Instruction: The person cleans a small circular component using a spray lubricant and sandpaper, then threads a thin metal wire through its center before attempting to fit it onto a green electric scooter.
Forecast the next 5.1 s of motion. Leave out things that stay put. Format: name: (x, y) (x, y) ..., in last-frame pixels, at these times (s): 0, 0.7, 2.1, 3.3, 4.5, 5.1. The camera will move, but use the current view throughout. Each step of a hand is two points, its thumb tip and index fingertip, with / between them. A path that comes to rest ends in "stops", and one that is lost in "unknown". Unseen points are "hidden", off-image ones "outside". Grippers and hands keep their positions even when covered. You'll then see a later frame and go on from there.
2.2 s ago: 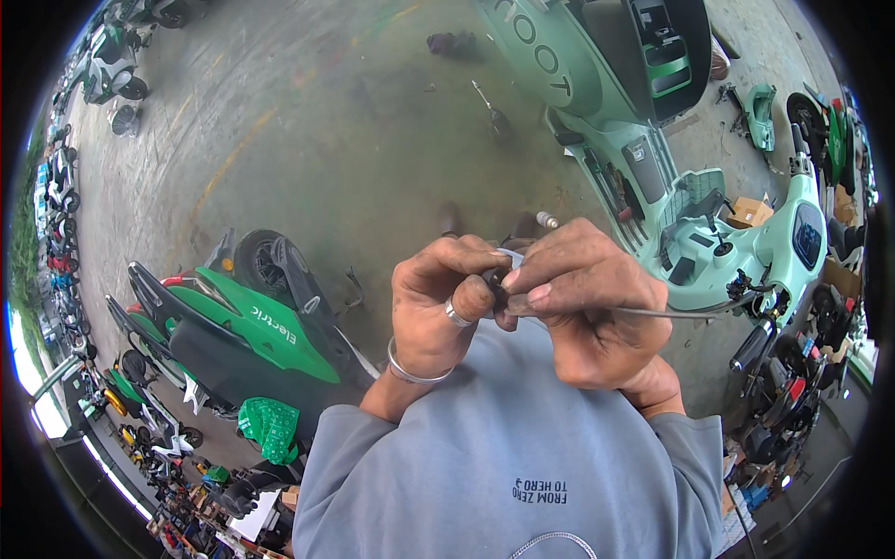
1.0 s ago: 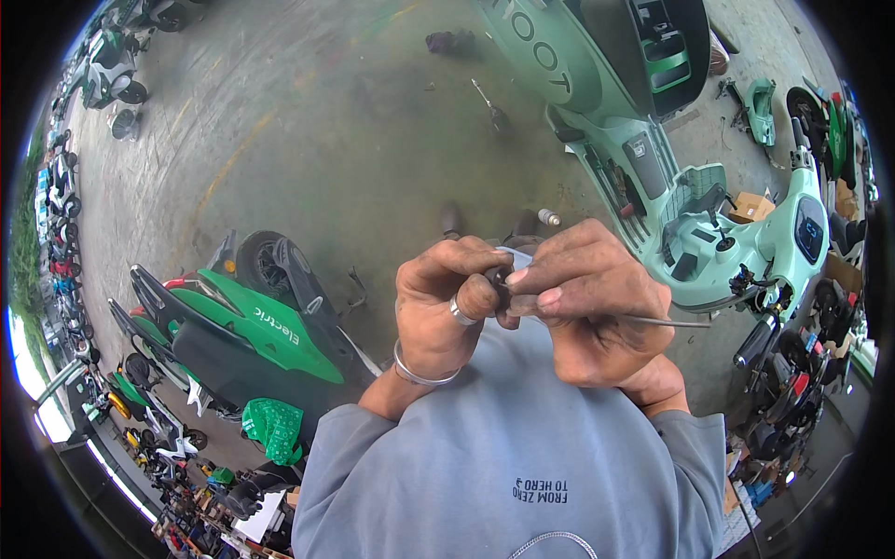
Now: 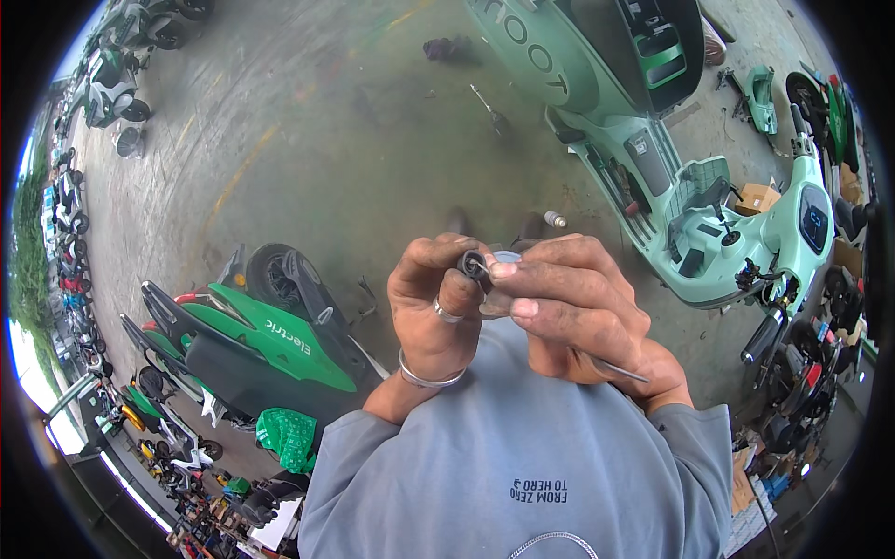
thin metal wire: (594, 361) (594, 341) (593, 299) (575, 298) (550, 212) (542, 216)
tiny metal ring insert: hidden hidden (472, 264) (472, 270) (495, 248) (488, 255)
left hand: (462, 286)/(464, 254) (449, 283)/(467, 250) (447, 287)/(465, 249) (450, 296)/(462, 257) (512, 290)/(471, 233) (510, 277)/(479, 230)
right hand: (520, 326)/(519, 300) (509, 301)/(519, 298) (506, 288)/(531, 282) (497, 295)/(519, 289) (538, 217)/(526, 220) (535, 219)/(519, 222)

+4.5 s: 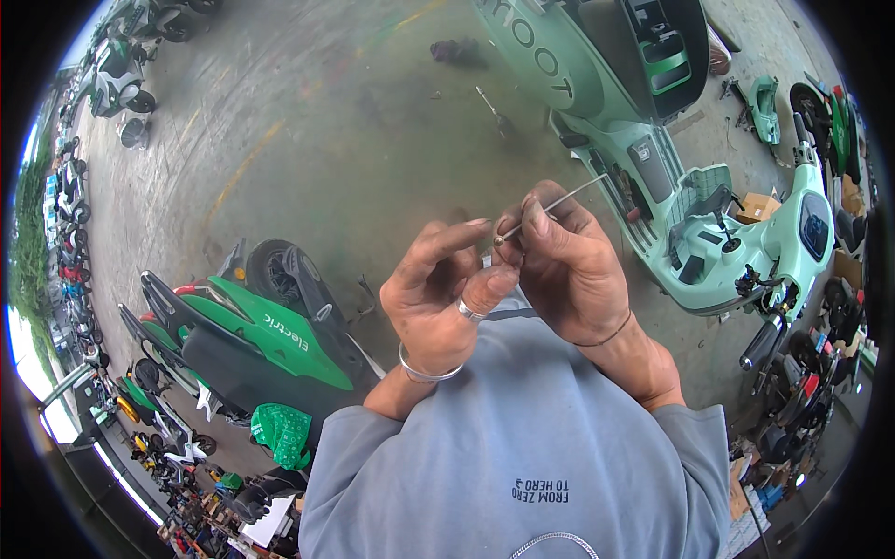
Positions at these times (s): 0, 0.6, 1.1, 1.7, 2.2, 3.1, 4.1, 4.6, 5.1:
thin metal wire: (552, 205) (545, 209) (543, 205) (557, 184) hidden hidden hidden (466, 136) (464, 136)
left hand: (514, 283)/(475, 224) (512, 269)/(482, 222) (507, 261)/(482, 223) (446, 256)/(432, 200) (232, 275)/(247, 252) (288, 181)/(301, 175) (464, 154)/(457, 146) (468, 150)/(462, 142) (470, 153)/(466, 145)
right hand: (541, 209)/(529, 213) (538, 211)/(523, 215) (532, 209)/(518, 214) (563, 179)/(544, 183) (706, 167)/(687, 164) (614, 107)/(598, 108) (470, 137)/(471, 134) stops

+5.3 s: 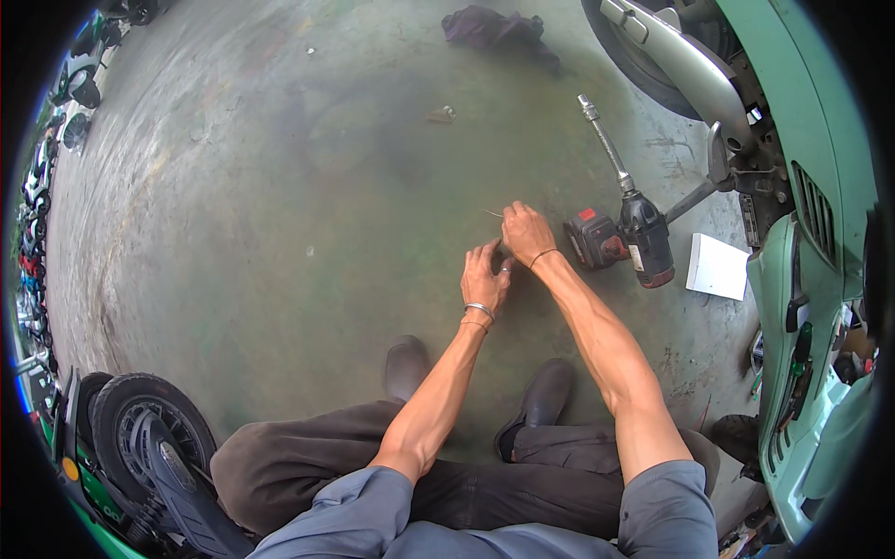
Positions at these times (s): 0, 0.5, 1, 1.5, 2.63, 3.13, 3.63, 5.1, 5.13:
left hand: (508, 261)/(495, 242) (483, 240)/(472, 230) (483, 240)/(472, 229) (483, 235)/(473, 228) (479, 233)/(470, 226) (478, 230)/(470, 224) (474, 229)/(466, 223) (478, 148)/(485, 134) (461, 149)/(469, 131)
right hand: (506, 223)/(509, 219) (512, 215)/(513, 213) (505, 223)/(509, 219) (509, 217)/(513, 216) (513, 214)/(516, 213) (507, 215)/(515, 218) (506, 217)/(515, 218) (572, 129)/(566, 155) (565, 131)/(563, 164)

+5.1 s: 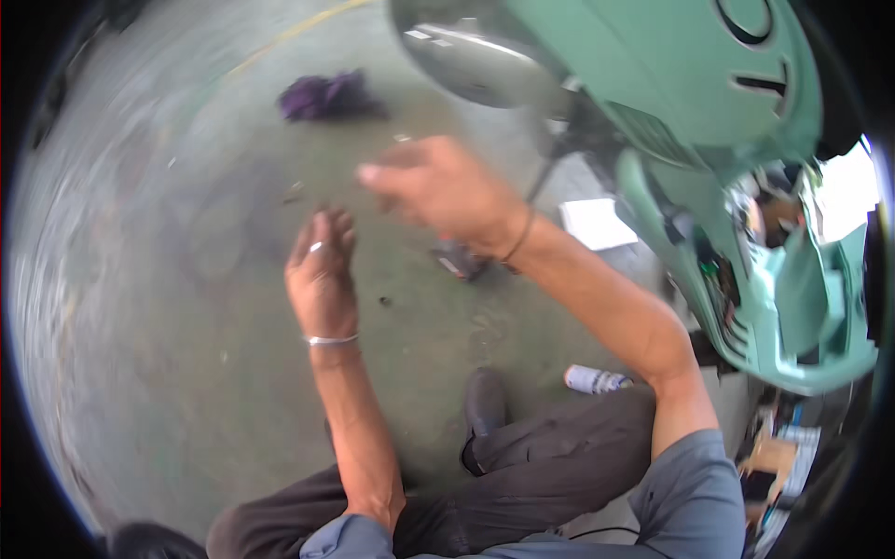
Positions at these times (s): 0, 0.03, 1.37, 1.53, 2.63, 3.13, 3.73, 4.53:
tiny metal ring insert: hidden hidden hidden hidden hidden (611, 285) (595, 285) (570, 284)
left hand: (327, 216)/(333, 199) (314, 222)/(319, 202) (520, 280)/(552, 219) (486, 318)/(521, 277) (580, 296)/(572, 280) (604, 311)/(595, 277) (607, 320)/(607, 288) (572, 304)/(567, 276)
right hand: (391, 174)/(396, 196) (384, 179)/(396, 205) (731, 317)/(726, 320) (732, 311)/(728, 312) (604, 317)/(602, 285) (633, 299)/(610, 285) (637, 300)/(612, 296) (672, 292)/(672, 225)

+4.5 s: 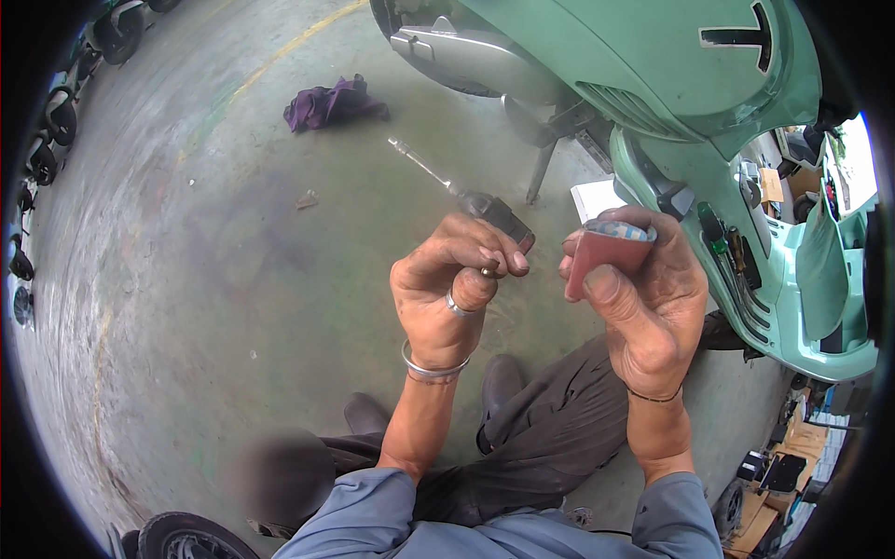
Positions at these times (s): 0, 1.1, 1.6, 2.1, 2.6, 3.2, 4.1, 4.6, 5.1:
tiny metal ring insert: (485, 273) (517, 276) hidden hidden hidden hidden hidden (490, 260) (487, 252)
folded red sandpaper: (610, 253) (574, 273) (575, 271) (575, 273) (578, 278) (579, 266) (556, 249) (546, 260) (556, 257)
left hand: (480, 291)/(489, 265) (522, 291)/(520, 263) (526, 280)/(525, 257) (524, 272)/(525, 255) (525, 276)/(525, 256) (531, 270)/(533, 265) (502, 260)/(514, 260) (478, 275)/(505, 248) (468, 263)/(493, 247)
right hand: (591, 274)/(603, 203) (552, 292)/(612, 234) (562, 282)/(636, 212) (555, 282)/(633, 218) (554, 289)/(628, 227) (557, 268)/(635, 202) (535, 270)/(604, 195) (531, 272)/(607, 193) (538, 275)/(599, 192)

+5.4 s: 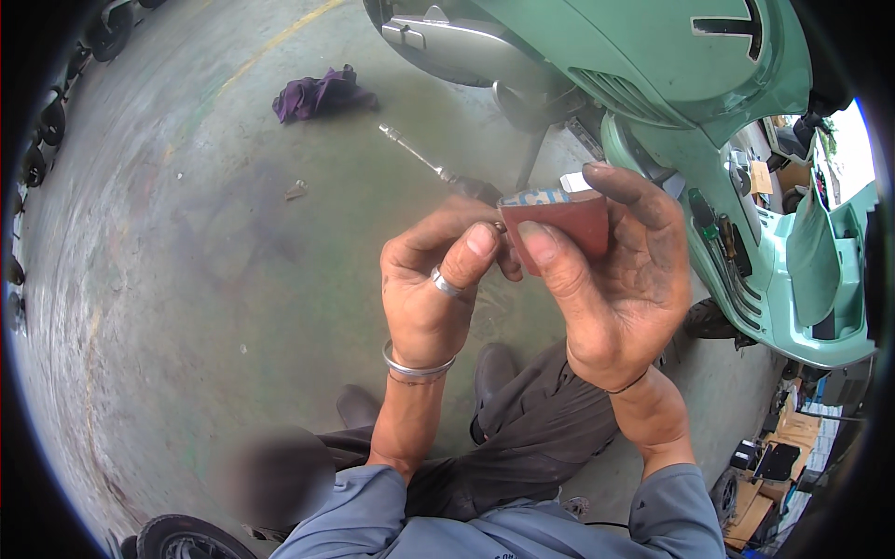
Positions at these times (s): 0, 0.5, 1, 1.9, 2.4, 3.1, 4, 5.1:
tiny metal ring insert: (499, 226) (501, 225) (506, 226) (509, 230) (511, 233) hidden (528, 239) (506, 224)
folded red sandpaper: (558, 224) (553, 220) (562, 221) (563, 226) (565, 229) (573, 251) (575, 226) (565, 234)
left hand: (481, 238)/(502, 227) (477, 234)/(501, 219) (484, 236)/(513, 218) (494, 237)/(518, 218) (502, 237)/(518, 215) (512, 242)/(530, 227) (516, 249)/(538, 229) (483, 226)/(521, 225)
right hand: (546, 240)/(596, 159) (542, 237)/(582, 165) (546, 234)/(584, 167) (549, 240)/(580, 183) (551, 246)/(595, 188) (565, 260)/(600, 217) (570, 238)/(602, 179) (559, 253)/(587, 184)

